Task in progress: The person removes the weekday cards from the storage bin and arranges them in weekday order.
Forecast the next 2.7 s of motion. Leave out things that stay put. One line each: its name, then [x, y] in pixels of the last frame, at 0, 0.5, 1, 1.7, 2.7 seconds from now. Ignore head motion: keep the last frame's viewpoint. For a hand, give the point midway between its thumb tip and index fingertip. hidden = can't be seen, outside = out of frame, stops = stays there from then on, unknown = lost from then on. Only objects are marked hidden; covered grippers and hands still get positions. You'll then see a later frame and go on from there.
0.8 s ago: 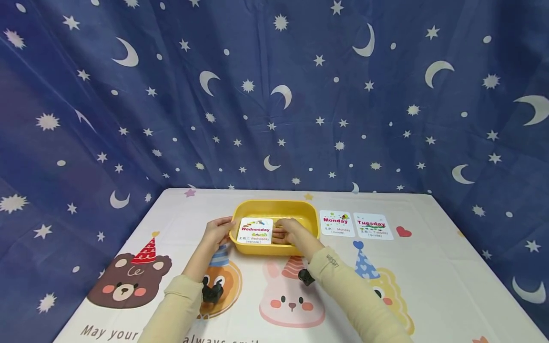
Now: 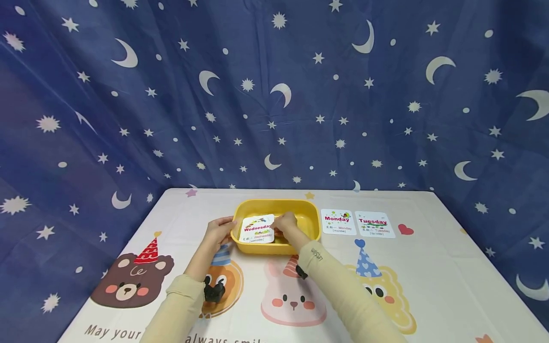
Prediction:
Wednesday card: [256, 229] [260, 230] [264, 227] [272, 220] [305, 230]
right hand: [271, 225] [273, 226] [276, 222] [284, 215] [318, 225]

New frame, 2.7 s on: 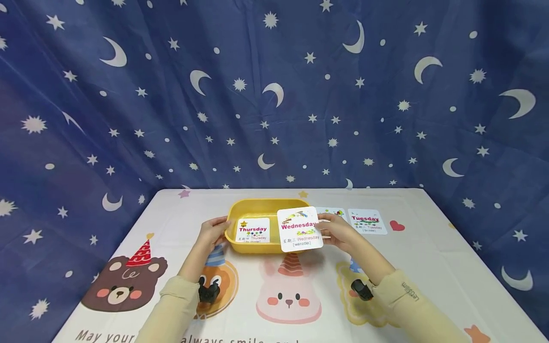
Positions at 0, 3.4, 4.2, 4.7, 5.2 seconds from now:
Wednesday card: [299, 229] hidden [398, 221] stops

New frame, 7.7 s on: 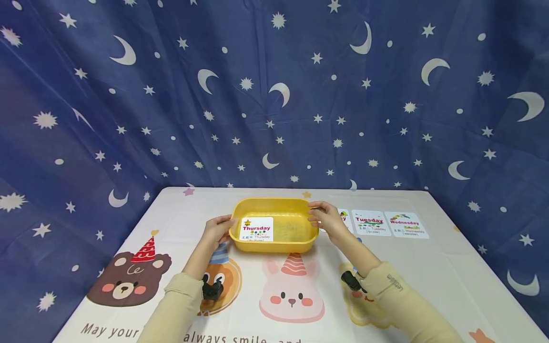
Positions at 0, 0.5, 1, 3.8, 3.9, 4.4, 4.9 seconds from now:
Thursday card: [256, 230] [256, 230] [256, 230] hidden hidden [263, 225] [263, 221]
right hand: [308, 209] [291, 214] [278, 220] unknown

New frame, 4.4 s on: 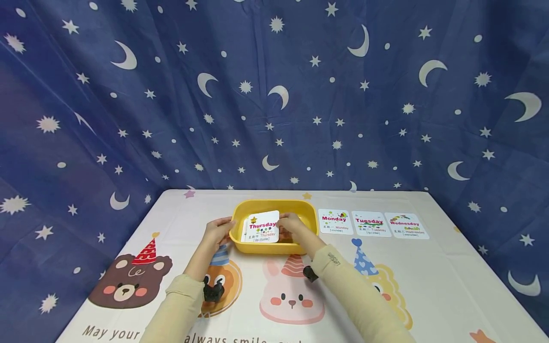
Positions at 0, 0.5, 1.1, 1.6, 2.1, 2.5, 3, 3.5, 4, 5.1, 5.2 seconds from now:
Thursday card: [262, 227] [263, 222] [267, 218] [274, 221] [287, 228] [301, 234] [318, 242] [333, 253] [342, 258] stops
right hand: [274, 221] [276, 216] [280, 213] [288, 214] [301, 221] [314, 227] [330, 235] [345, 246] [353, 252] [357, 254] [358, 254]

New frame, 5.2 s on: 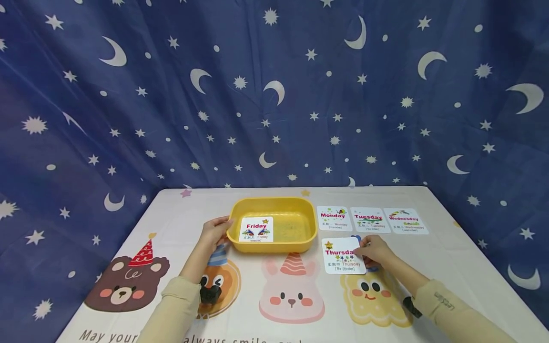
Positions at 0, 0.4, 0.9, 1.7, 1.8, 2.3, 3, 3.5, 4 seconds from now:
right hand: [357, 252] [355, 250] [354, 249] [355, 242] [355, 239] [343, 231] [320, 226] [304, 221] [294, 219]

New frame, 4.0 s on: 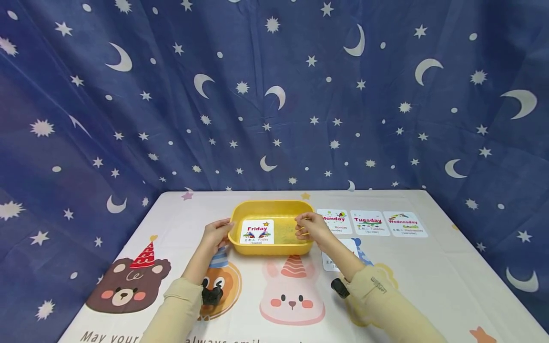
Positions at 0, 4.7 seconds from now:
right hand: [295, 221] [274, 221]

